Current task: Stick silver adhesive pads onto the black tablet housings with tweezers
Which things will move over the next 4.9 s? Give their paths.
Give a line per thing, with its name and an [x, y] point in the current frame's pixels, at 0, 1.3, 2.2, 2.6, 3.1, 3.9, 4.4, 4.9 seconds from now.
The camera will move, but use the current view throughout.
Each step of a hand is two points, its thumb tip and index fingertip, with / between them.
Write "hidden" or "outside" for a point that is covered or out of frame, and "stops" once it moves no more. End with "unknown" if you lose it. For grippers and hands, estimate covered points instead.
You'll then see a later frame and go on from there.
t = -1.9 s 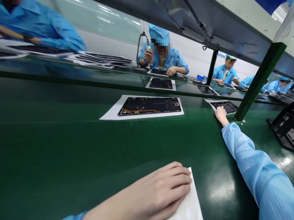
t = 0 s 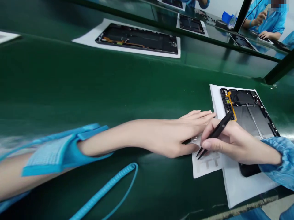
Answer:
black tweezers: [216, 134] [267, 133] [286, 186] [285, 186] [284, 189] [278, 174] stops
white sheet of silver adhesive pads: [207, 156] hidden [201, 131] stops
small silver adhesive pad: hidden [224, 149] [239, 165] stops
right hand: [196, 143]/[205, 148] [242, 138]/[248, 145] [258, 166]/[264, 183] [257, 168]/[264, 182] [256, 168]/[262, 183] [253, 160]/[259, 177] stops

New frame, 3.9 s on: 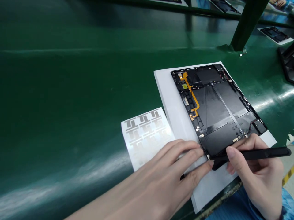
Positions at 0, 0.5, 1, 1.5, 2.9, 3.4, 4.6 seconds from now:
black tweezers: [253, 155] [253, 155] [252, 157] [255, 157] [258, 157] [252, 153] [265, 145]
left hand: [196, 176]/[214, 165] [193, 173]/[214, 164] [193, 174]/[214, 163] [194, 173]/[211, 164] [184, 167]/[208, 165] [184, 167]/[208, 165] [194, 167]/[212, 159]
right hand: [225, 148]/[233, 165] [225, 148]/[232, 165] [226, 150]/[231, 166] [229, 149]/[236, 165] [233, 162]/[236, 163] [225, 160]/[230, 159] [251, 145]/[248, 146]

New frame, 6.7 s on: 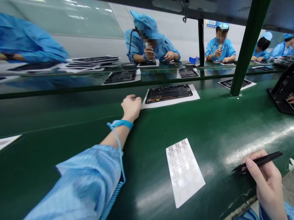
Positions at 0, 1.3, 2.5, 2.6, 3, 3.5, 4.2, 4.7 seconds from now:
black tablet housing on white sheet: [169, 94] [130, 99] stops
black tablet housing on white sheet: [235, 83] [235, 83] [216, 84] [214, 87] [193, 110] [228, 142] [226, 141] [226, 141]
black tweezers: [257, 162] hidden hidden hidden [222, 115] [281, 170] [194, 151] [204, 144]
white sheet of silver adhesive pads: [184, 170] [184, 170] [184, 170] [184, 170] [184, 170] [184, 170] [190, 178] [189, 172]
left hand: [148, 94]/[143, 92] [181, 151]/[192, 149] [180, 150]/[192, 148] [181, 150]/[192, 148] [183, 149]/[193, 146] [185, 149]/[195, 145] [195, 163]/[203, 140] [196, 172]/[200, 145]
right hand: [248, 158]/[246, 166] [208, 95]/[210, 92] [210, 92]/[212, 88] unknown

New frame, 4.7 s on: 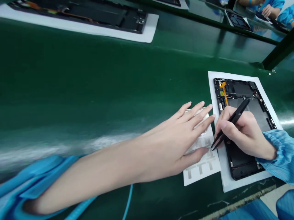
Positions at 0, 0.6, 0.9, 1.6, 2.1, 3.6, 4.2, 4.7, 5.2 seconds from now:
black tweezers: [231, 123] [225, 124] [240, 124] [284, 189] [282, 192] [280, 190] [278, 176] stops
white sheet of silver adhesive pads: [200, 149] [199, 148] [199, 149] [196, 132] stops
small silver adhesive pad: hidden hidden [219, 160] [233, 168] [231, 168] [232, 167] [231, 166] [231, 167] [234, 169]
left hand: [205, 148]/[214, 119] [206, 148]/[217, 120] [204, 147]/[217, 119] [220, 174]/[224, 176] [220, 174]/[226, 175] [226, 180]/[230, 176] [220, 178]/[227, 178] [221, 176]/[228, 181] [203, 159]/[233, 166]
right hand: [215, 123]/[223, 137] [209, 126]/[223, 139] [215, 129]/[230, 141] [253, 168]/[263, 188] [251, 168]/[261, 188] [251, 170]/[261, 187] [245, 160]/[254, 179] [245, 163]/[254, 179] [248, 163]/[255, 183]

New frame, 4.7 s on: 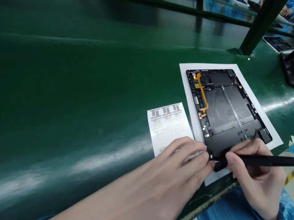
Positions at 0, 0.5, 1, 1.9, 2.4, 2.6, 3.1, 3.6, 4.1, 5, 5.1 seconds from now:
black tweezers: [257, 161] [257, 161] [256, 160] [263, 182] [262, 160] [261, 159] [255, 159] [263, 150] [256, 153] [276, 140] [277, 141]
left hand: [199, 173]/[212, 174] [182, 159]/[214, 159] [184, 159]/[213, 161] [185, 159]/[213, 160] [188, 162]/[207, 170] [190, 163]/[208, 169] [183, 159]/[210, 166] [182, 162]/[213, 162] [181, 161]/[213, 163] [183, 161]/[213, 165] [184, 159]/[213, 163]
right hand: [226, 153]/[235, 167] [229, 153]/[237, 171] [228, 151]/[237, 171] [226, 169]/[235, 182] [240, 170]/[240, 163] [239, 167]/[239, 163] [225, 162]/[233, 163] [236, 153]/[241, 155] [228, 156]/[234, 157] [249, 139]/[250, 148] [249, 141]/[251, 150]

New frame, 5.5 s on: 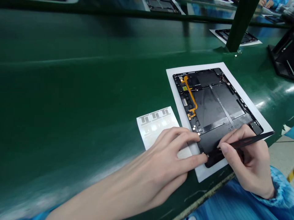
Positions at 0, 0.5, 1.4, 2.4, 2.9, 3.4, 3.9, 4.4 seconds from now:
black tablet housing on white sheet: [215, 112] [215, 112] [215, 112] [197, 82] [106, 22] [68, 14] stops
black tweezers: [244, 142] [243, 144] [273, 133] [269, 132] [252, 127] [238, 123] hidden hidden
small silver adhesive pad: [205, 157] [205, 157] [205, 157] [194, 115] hidden hidden hidden hidden
left hand: [180, 159]/[209, 161] [181, 161]/[207, 161] [197, 98]/[203, 97] [149, 12]/[152, 18] [20, 1]/[17, 0] [140, 84]/[139, 77] [160, 123]/[167, 113] [159, 123]/[167, 115]
right hand: [219, 146]/[222, 151] [220, 146]/[223, 152] [248, 130]/[249, 139] [261, 127]/[254, 134] unknown

